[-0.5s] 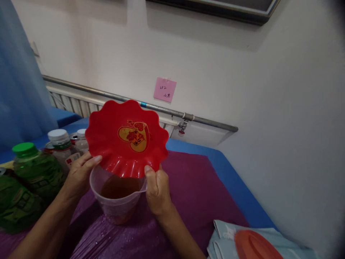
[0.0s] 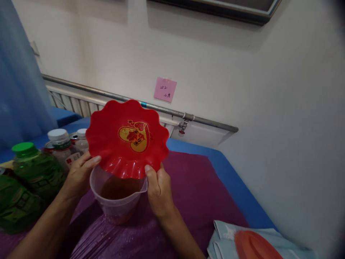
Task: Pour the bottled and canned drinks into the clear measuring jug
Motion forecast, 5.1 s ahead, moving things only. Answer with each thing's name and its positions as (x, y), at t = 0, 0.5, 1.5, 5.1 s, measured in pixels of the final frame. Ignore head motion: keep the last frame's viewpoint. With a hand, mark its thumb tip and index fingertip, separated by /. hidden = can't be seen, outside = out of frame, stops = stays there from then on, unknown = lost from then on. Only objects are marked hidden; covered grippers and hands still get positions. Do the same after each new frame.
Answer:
red scalloped plastic bowl: (128, 139) (127, 138) (123, 139) (112, 184)
right hand: (149, 164)/(142, 158) (149, 165)/(142, 158) (149, 167)/(153, 149) (148, 176)/(151, 160)

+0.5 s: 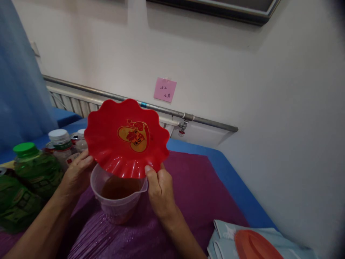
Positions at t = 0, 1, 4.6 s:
red scalloped plastic bowl: (127, 138) (123, 139) (112, 184)
right hand: (149, 164)/(142, 158) (149, 167)/(153, 149) (148, 176)/(151, 160)

